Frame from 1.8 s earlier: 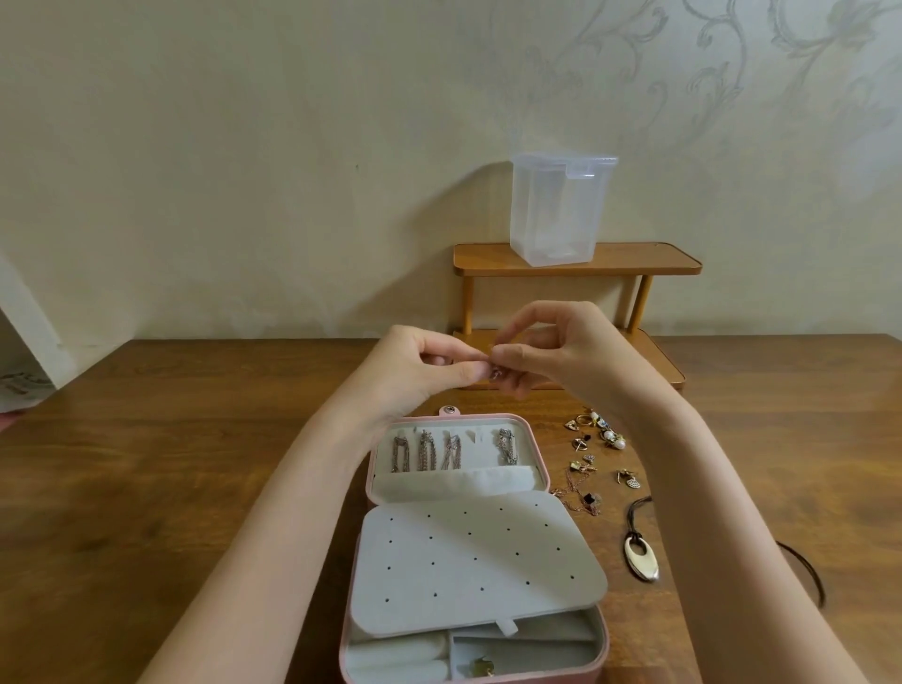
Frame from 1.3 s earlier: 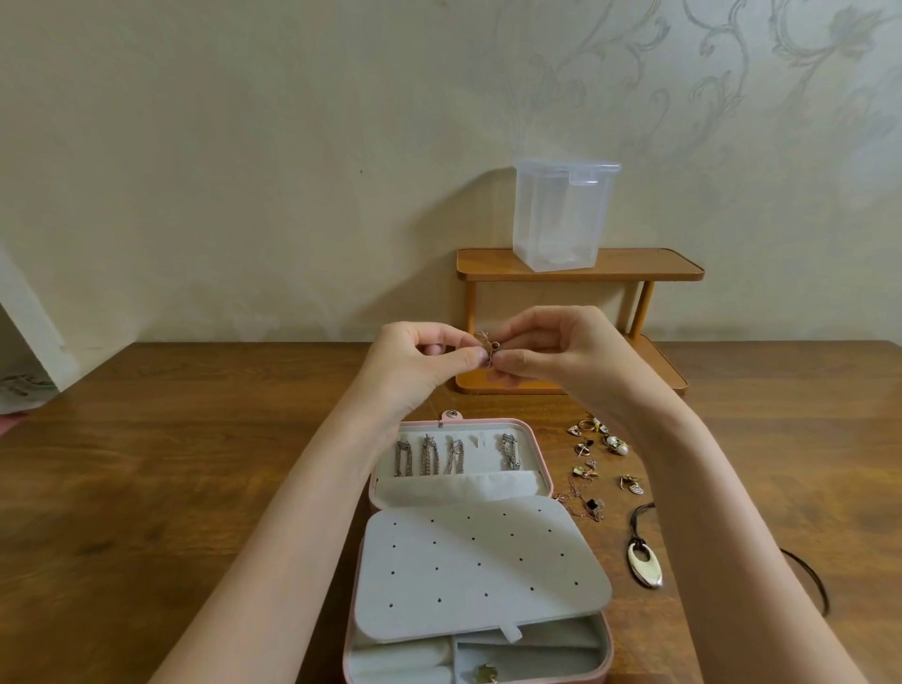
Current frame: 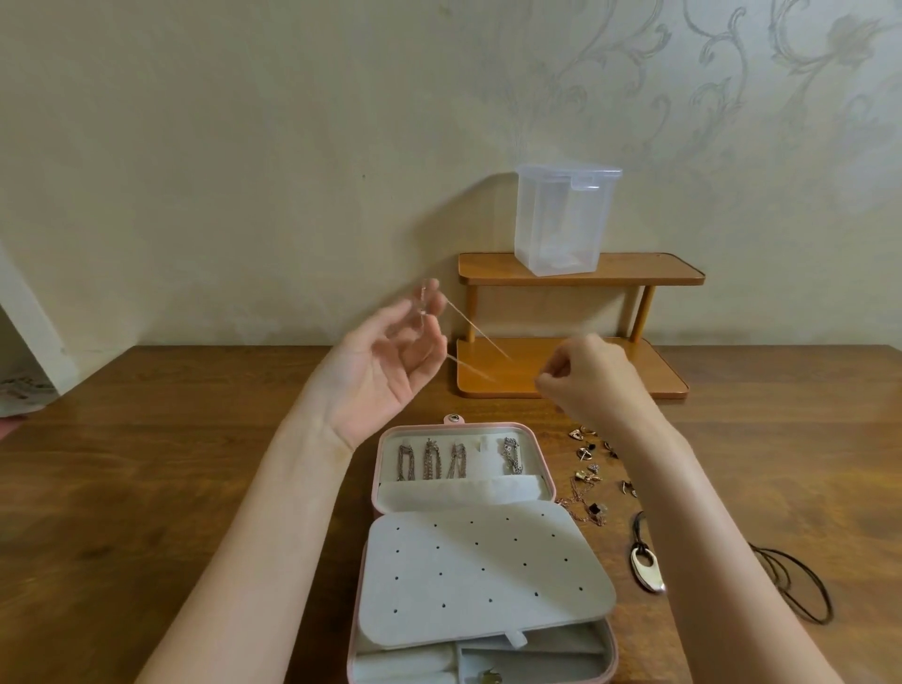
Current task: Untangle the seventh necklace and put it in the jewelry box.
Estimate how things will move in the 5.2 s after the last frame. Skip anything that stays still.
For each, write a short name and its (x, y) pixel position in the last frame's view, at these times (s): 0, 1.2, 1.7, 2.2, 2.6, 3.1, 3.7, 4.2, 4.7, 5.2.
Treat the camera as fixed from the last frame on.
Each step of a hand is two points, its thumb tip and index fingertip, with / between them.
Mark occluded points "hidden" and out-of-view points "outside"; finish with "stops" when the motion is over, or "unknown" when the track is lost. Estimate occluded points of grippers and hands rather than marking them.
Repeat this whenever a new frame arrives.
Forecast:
thin silver chain necklace with small pendant: (482, 338) (482, 369) (473, 394) (475, 394) (487, 395) (487, 396) (472, 398) (492, 399) (491, 404) (488, 408)
left hand: (420, 300)/(444, 284) (475, 350)/(481, 356) (482, 334)/(488, 342) (484, 334)/(491, 355) (493, 338)/(504, 334) (498, 331)/(505, 339) (491, 331)/(503, 359) (457, 345)/(461, 371) (503, 335)/(507, 342) (499, 331)/(496, 356)
right hand: (539, 373)/(539, 378) (492, 353)/(490, 358) (489, 342)/(480, 341) (489, 339)/(486, 346) (497, 334)/(494, 347) (498, 334)/(482, 355) (496, 335)/(486, 364) (506, 323)/(504, 357) (495, 325)/(497, 358) (503, 322)/(504, 355)

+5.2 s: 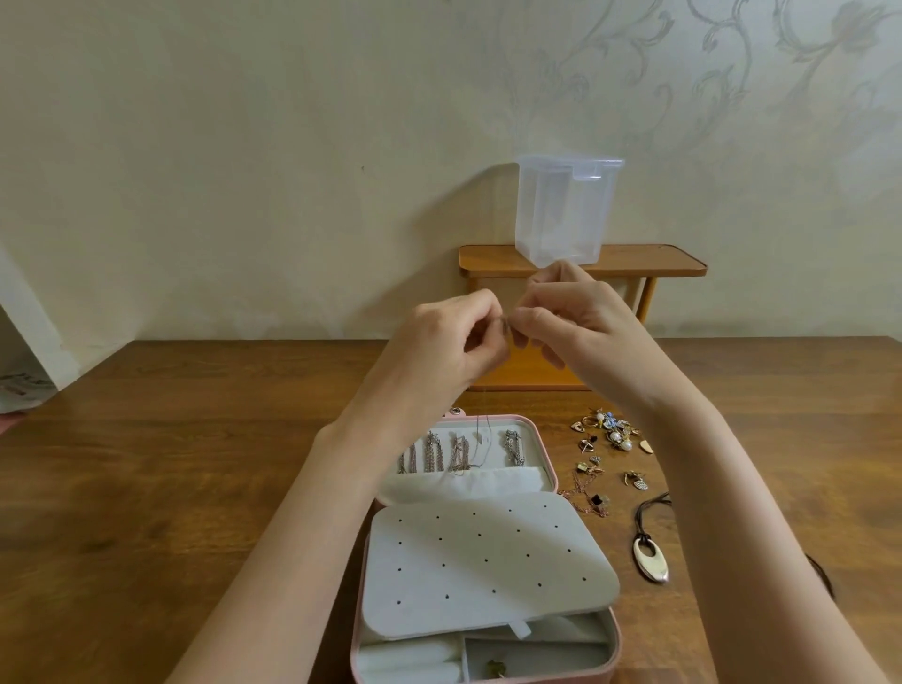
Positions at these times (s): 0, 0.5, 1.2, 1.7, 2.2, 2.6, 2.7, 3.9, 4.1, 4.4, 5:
thin silver chain necklace with small pendant: (490, 399) (492, 385) (502, 386) (503, 398) (508, 406) (502, 400) (498, 402) (514, 397) (512, 404) (521, 407) (524, 396)
left hand: (502, 322)/(498, 347) (506, 310)/(522, 297) (516, 316)/(510, 322) (514, 344)/(513, 349) (509, 358)/(523, 359) (515, 354)/(516, 348) (517, 360)/(515, 356) (538, 333)/(535, 286) (537, 350)/(528, 299) (538, 354)/(520, 311) (535, 327)/(539, 293)
right hand: (506, 312)/(507, 345) (519, 297)/(517, 336) (537, 289)/(524, 305) (504, 343)/(501, 342) (495, 369)/(517, 361) (497, 353)/(508, 348) (496, 358)/(505, 354) (516, 329)/(523, 326) (519, 343)/(517, 342) (528, 355)/(531, 353) (526, 325)/(530, 331)

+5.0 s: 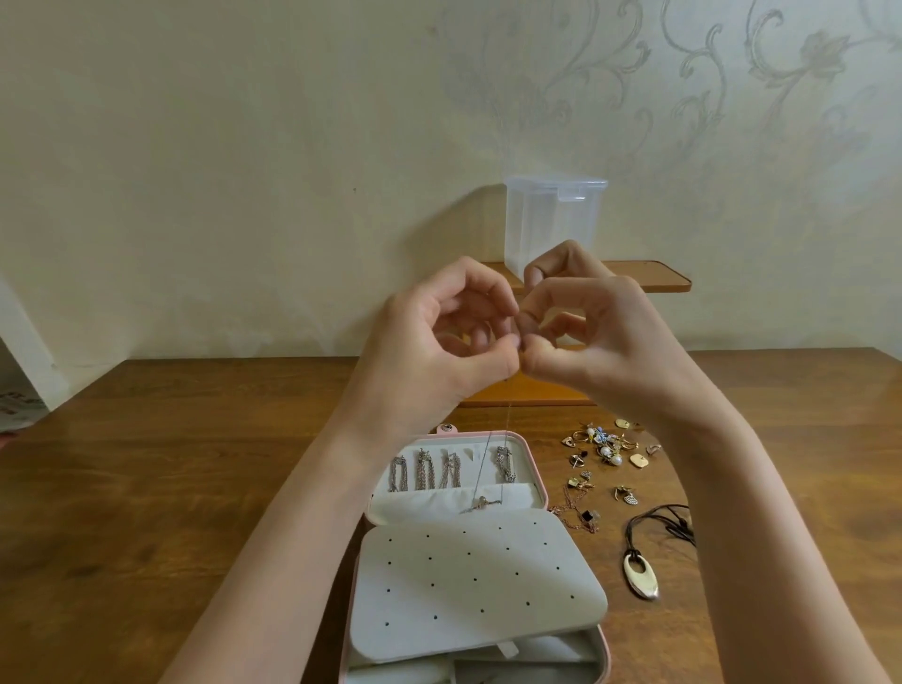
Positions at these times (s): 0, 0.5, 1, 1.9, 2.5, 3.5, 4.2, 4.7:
thin silver chain necklace with small pendant: (507, 416) (494, 423) (512, 413) (521, 434) (513, 436) (507, 429) stops
left hand: (517, 348)/(520, 315) (498, 345)/(499, 321) (520, 317)/(537, 312) (537, 353)/(523, 344) (529, 363)/(515, 359) (517, 345)/(500, 353) (509, 354)/(501, 355) (518, 341)/(506, 347)
right hand: (508, 347)/(513, 351) (501, 357)/(510, 358) (534, 340)/(527, 346) (533, 370)/(525, 386) (515, 370)/(509, 378) (511, 362)/(514, 374) (505, 365)/(501, 361) (504, 348)/(500, 347)

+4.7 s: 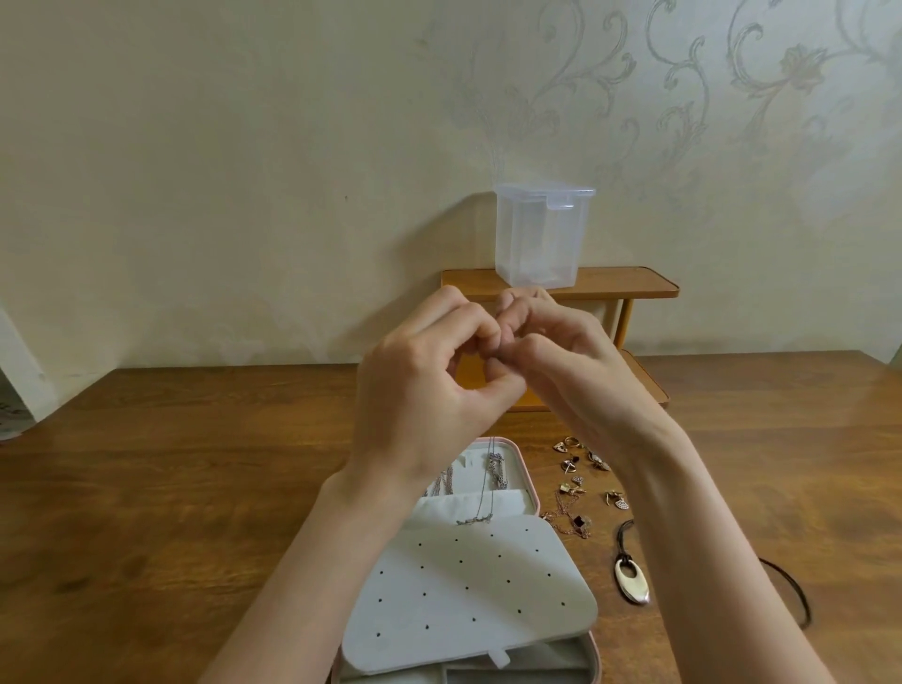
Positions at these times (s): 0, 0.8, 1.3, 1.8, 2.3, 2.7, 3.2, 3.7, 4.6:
left hand: (506, 350)/(494, 356) (493, 357)/(485, 365) (497, 369)/(486, 379) (487, 352)/(479, 360) (495, 345)/(477, 349) (492, 357)/(458, 316) (480, 356)/(447, 309) (493, 365)/(470, 316) (480, 343)/(458, 296)
right hand: (492, 357)/(488, 355) (489, 358)/(485, 361) (475, 381)/(476, 374) (483, 357)/(483, 357) (480, 357)/(482, 352) (486, 356)/(485, 355) (473, 380)/(472, 377) (490, 376)/(491, 376) (484, 351)/(485, 328)

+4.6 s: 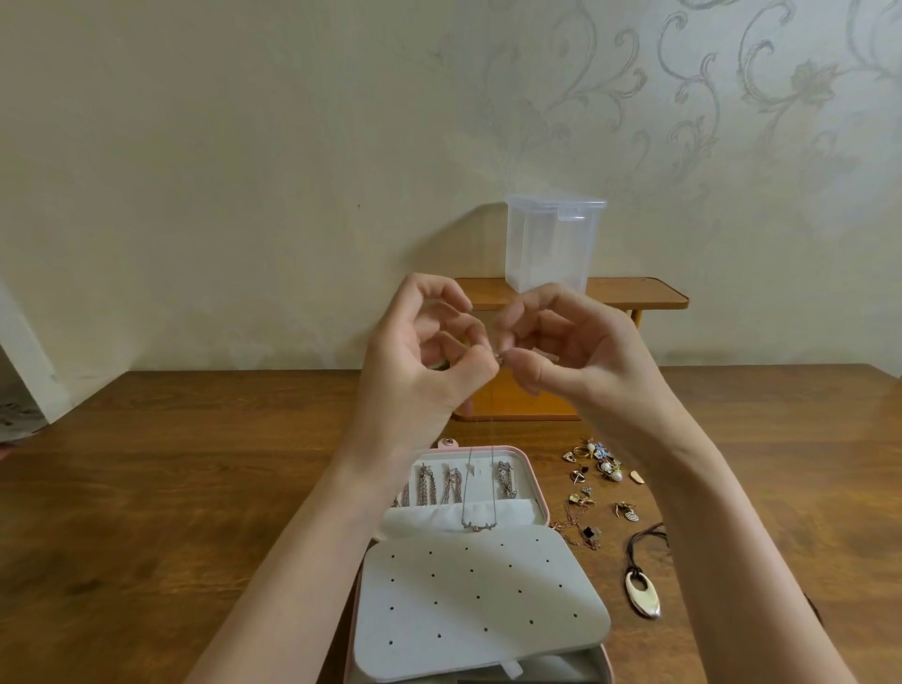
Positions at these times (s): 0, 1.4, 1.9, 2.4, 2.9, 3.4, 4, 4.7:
thin silver chain necklace with small pendant: (492, 446) (503, 450) (512, 441) (501, 450) (501, 446) (495, 454) (512, 442) (508, 450)
left hand: (496, 353)/(475, 307) (513, 368)/(519, 332) (532, 358)/(521, 357) (520, 371)/(510, 378) (506, 364)/(509, 379) (514, 377)/(502, 388) (509, 348)/(510, 351) (515, 356)/(503, 360)
right hand: (500, 361)/(501, 338) (513, 365)/(519, 342) (519, 350)/(538, 333) (518, 367)/(530, 329) (507, 383)/(515, 327) (515, 377)/(518, 339) (534, 360)/(544, 326) (510, 361)/(530, 334)

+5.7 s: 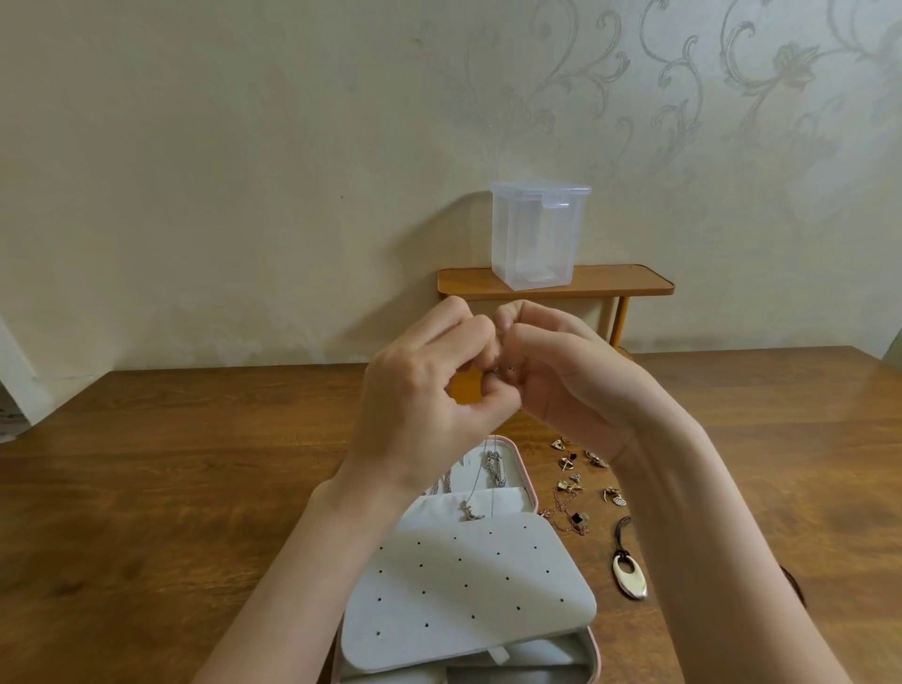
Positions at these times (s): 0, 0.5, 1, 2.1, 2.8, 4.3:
thin silver chain necklace with small pendant: (492, 444) (488, 443) (494, 440) (502, 426) (485, 441) (496, 444)
left hand: (495, 366)/(484, 377) (489, 360)/(487, 368) (506, 353)/(498, 349) (494, 350)/(490, 359) (495, 370)/(496, 380) (499, 374)/(488, 356)
right hand: (480, 363)/(496, 335) (505, 364)/(507, 332) (503, 342)/(518, 318) (509, 343)/(523, 307) (486, 390)/(497, 352) (487, 379)/(497, 403)

